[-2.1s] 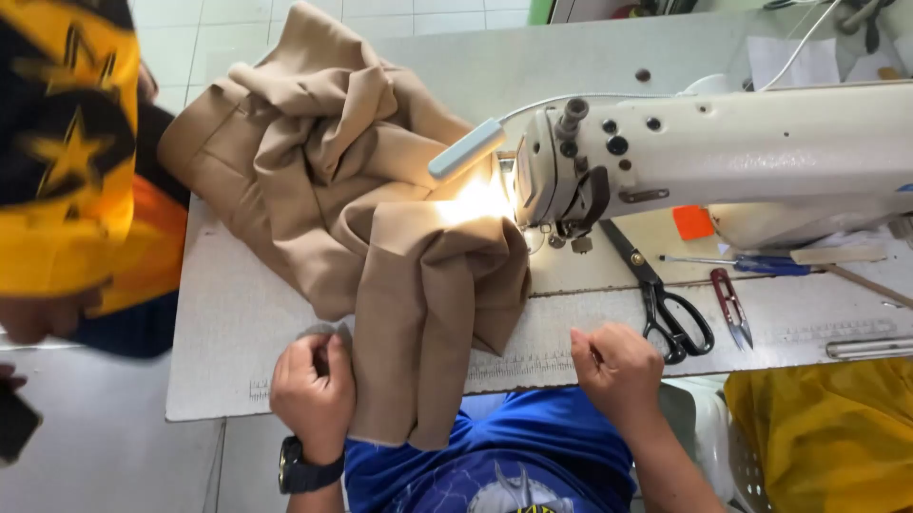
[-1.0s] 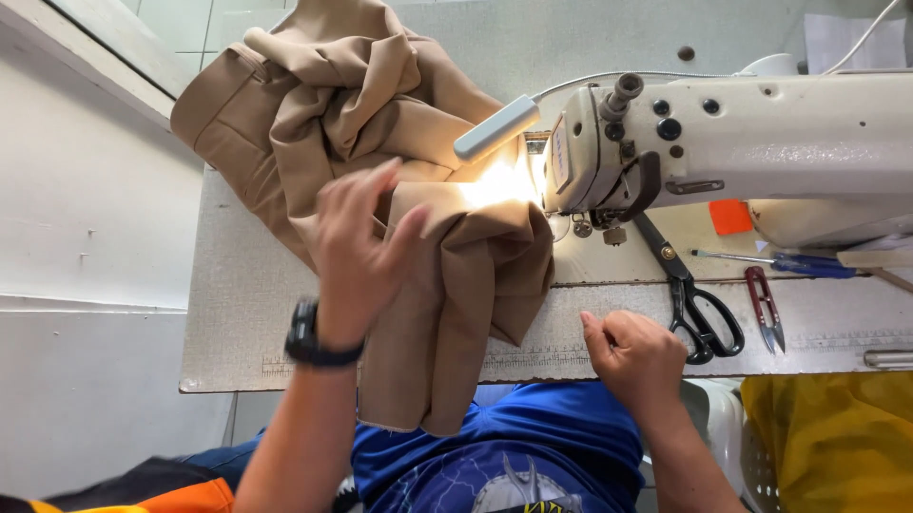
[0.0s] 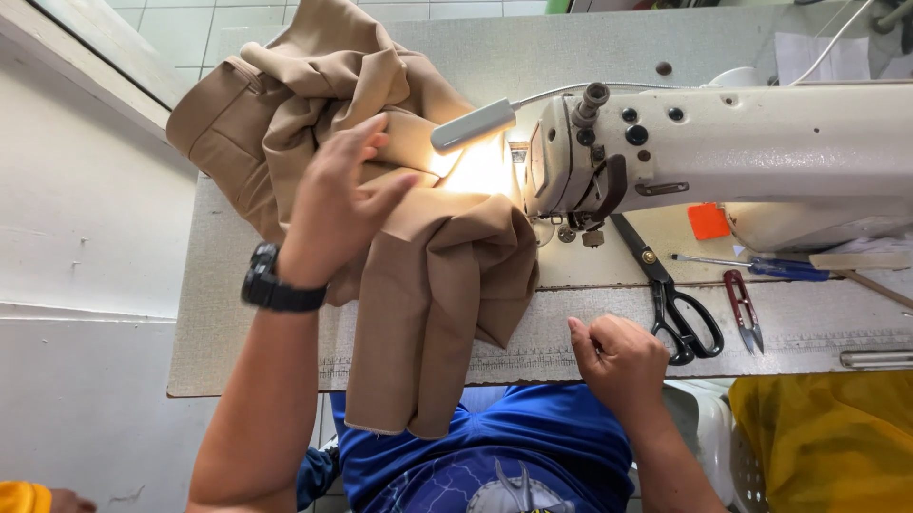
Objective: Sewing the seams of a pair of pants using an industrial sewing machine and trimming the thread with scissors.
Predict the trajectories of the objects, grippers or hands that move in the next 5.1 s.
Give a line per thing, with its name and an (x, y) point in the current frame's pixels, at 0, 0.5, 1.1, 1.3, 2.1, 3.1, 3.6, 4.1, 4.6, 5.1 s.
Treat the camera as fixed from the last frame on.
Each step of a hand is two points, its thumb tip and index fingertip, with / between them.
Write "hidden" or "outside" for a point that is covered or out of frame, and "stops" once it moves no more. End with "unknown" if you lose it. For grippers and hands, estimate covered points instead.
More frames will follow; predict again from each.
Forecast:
tan pants: (364, 200) (366, 200) (359, 225) (355, 247) (374, 236) (324, 245) (313, 240) (313, 242) (315, 229) (313, 220)
left hand: (412, 182)/(384, 117) (479, 339)/(462, 291) (451, 363)/(449, 361) (432, 408)/(431, 417) (456, 402)/(463, 347) (397, 315)/(361, 322) (471, 347)/(473, 331) (462, 340)/(462, 331) (465, 337)/(465, 327) (467, 331)/(469, 327)
right hand: (570, 320)/(599, 357) (575, 324)/(596, 356) (446, 301)/(464, 263) (404, 292)/(414, 248) (512, 303)/(505, 296) (526, 325)/(546, 340) (555, 312)/(549, 296) (530, 327)/(522, 309) (533, 322)/(524, 305) (540, 317)/(530, 305)

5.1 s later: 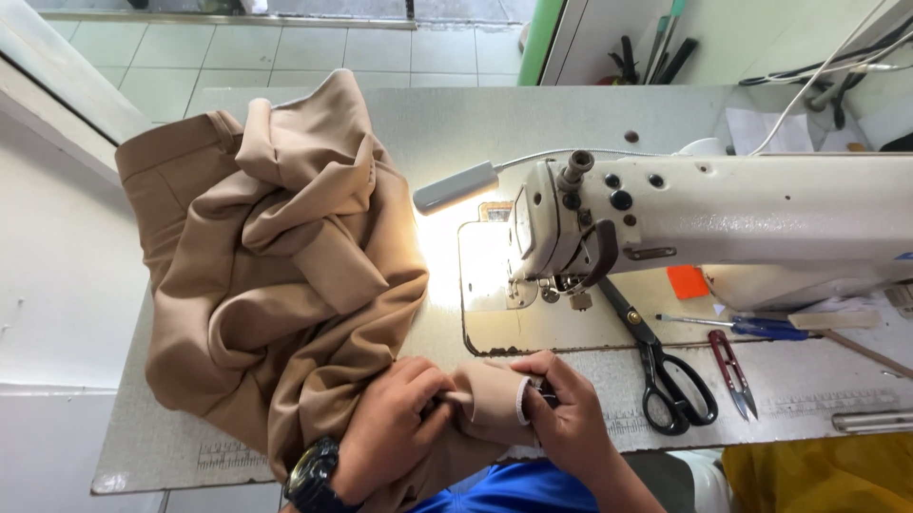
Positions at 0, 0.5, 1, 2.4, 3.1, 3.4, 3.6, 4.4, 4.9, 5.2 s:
tan pants: (282, 285) (285, 281) (283, 293) (282, 294) (286, 290) (290, 285) (296, 281) (302, 276) (307, 288) (315, 295)
left hand: (447, 403)/(448, 399) (448, 403)/(445, 399) (441, 408)/(447, 400) (444, 405)/(450, 395) (448, 405)/(453, 392) (452, 398)/(457, 387) (453, 397)/(459, 387) (491, 417)/(487, 393) (435, 365)/(459, 338) (483, 469)/(461, 376)
right hand: (525, 387)/(513, 373) (527, 384)/(514, 371) (522, 391)/(510, 375) (524, 388)/(513, 373) (524, 389)/(513, 368) (529, 383)/(517, 364) (527, 383)/(516, 363) (536, 387)/(519, 376) (531, 379)/(532, 394) (516, 389)/(510, 390)

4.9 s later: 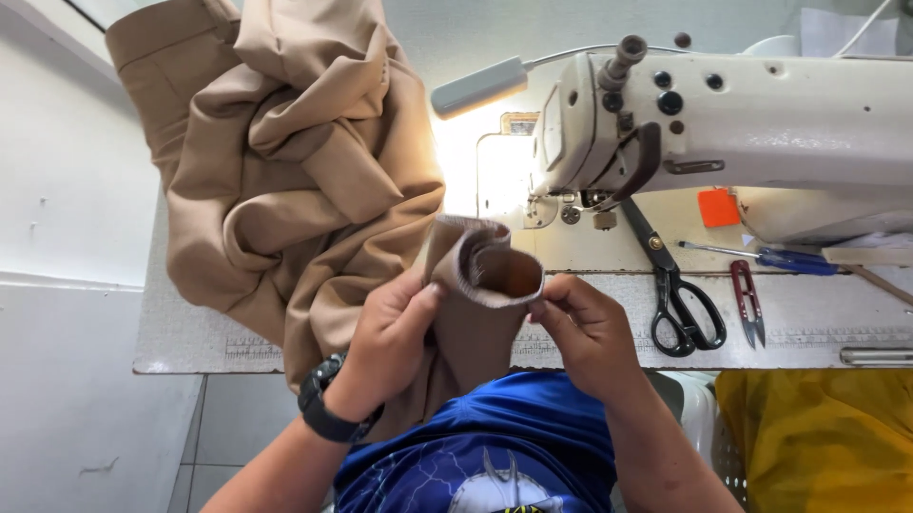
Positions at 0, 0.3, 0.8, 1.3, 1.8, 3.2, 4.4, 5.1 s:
tan pants: (307, 200) (314, 207) (320, 214) (305, 209) (304, 205) (332, 208) (313, 182) (295, 251)
left hand: (438, 284)/(464, 259) (481, 384)/(465, 297) (309, 240)/(310, 179) (494, 297)/(482, 257) (467, 266)/(454, 258) (281, 185)/(261, 123) (414, 349)/(401, 347) (34, 191)/(23, 173)
right hand: (535, 303)/(535, 318) (518, 312)/(513, 312) (501, 356)/(484, 336) (538, 233)/(560, 226) (537, 244)/(543, 247) (503, 278)/(511, 291) (460, 343)/(438, 254) (552, 318)/(537, 291)

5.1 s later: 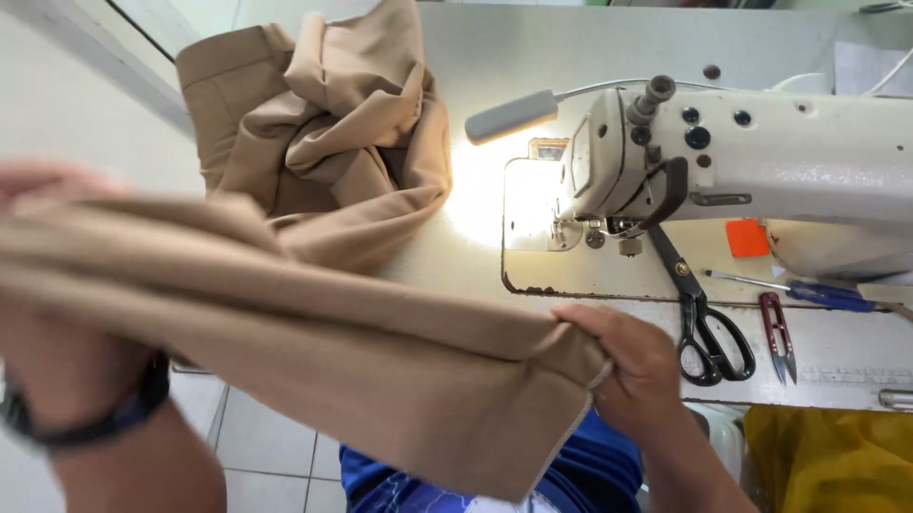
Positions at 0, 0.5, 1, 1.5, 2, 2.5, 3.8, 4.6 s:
tan pants: (328, 264) (348, 214) (351, 226) (337, 217) (348, 218) (353, 208) (346, 200) (346, 202)
left hand: (103, 200)/(96, 183) (456, 245)/(460, 250) (468, 267)/(463, 241) (458, 285)/(464, 262) (499, 375)/(502, 349) (508, 403)/(470, 334) (426, 303)/(404, 245) (506, 382)/(512, 344)
right hand: (572, 341)/(558, 314) (544, 361)/(523, 295) (411, 374)/(385, 301) (476, 392)/(470, 347) (560, 321)/(558, 293) (511, 380)/(506, 346) (520, 364)/(524, 361) (526, 359)/(524, 353)

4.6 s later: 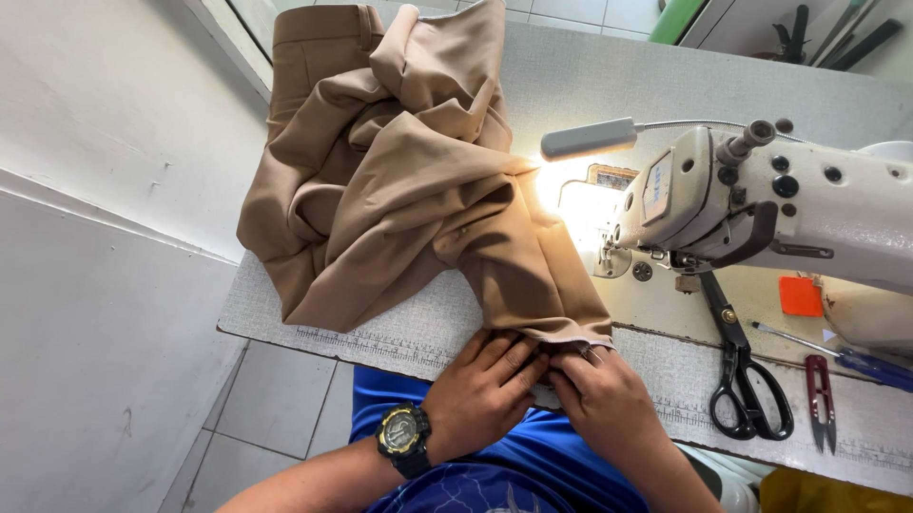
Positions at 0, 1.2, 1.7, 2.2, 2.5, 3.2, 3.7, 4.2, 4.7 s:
tan pants: (407, 192) (407, 189) (407, 189) (424, 221) (423, 215) (419, 187) (417, 182) (418, 189) (424, 203)
left hand: (536, 393)/(548, 356) (537, 399)/(546, 381) (537, 398)/(537, 384) (531, 351)/(541, 337) (547, 366)/(551, 359) (541, 362)/(536, 361) (542, 367)/(551, 358) (535, 352)/(538, 352) (541, 358)/(527, 359)

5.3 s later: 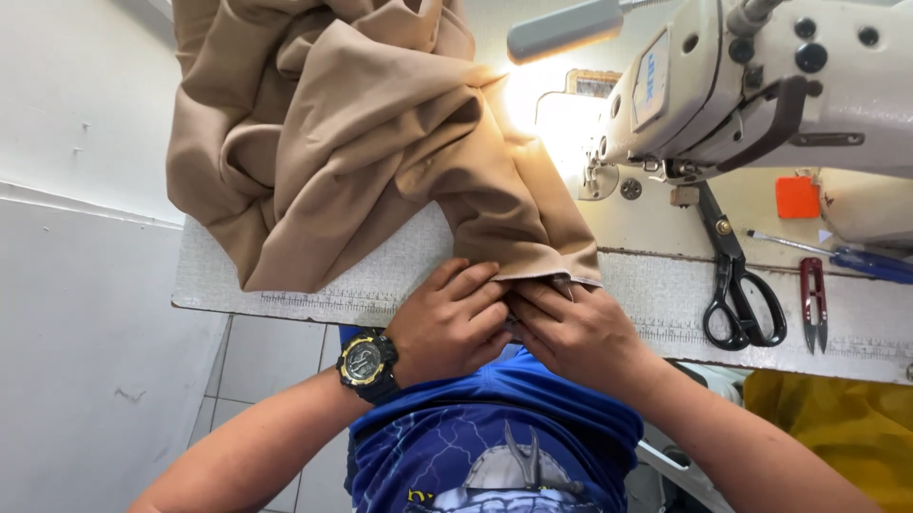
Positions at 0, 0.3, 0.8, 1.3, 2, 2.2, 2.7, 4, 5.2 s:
tan pants: (364, 140) (362, 139) (357, 152) (356, 158) (362, 139) (362, 136) (337, 152) (335, 158) (343, 175)
left hand: (516, 327)/(500, 315) (508, 316)/(500, 297) (502, 300)/(497, 300) (501, 291)/(493, 291) (500, 296)/(489, 304) (551, 309)/(531, 304) (562, 336)/(586, 307) (547, 317)/(554, 298) (551, 295)/(563, 272)
right hand: (512, 318)/(505, 304) (511, 306)/(502, 297) (509, 302)/(505, 302) (513, 286)/(513, 282) (496, 322)/(499, 303) (504, 331)/(524, 346) (564, 330)/(575, 322) (563, 326)/(561, 307) (569, 301)/(564, 297)

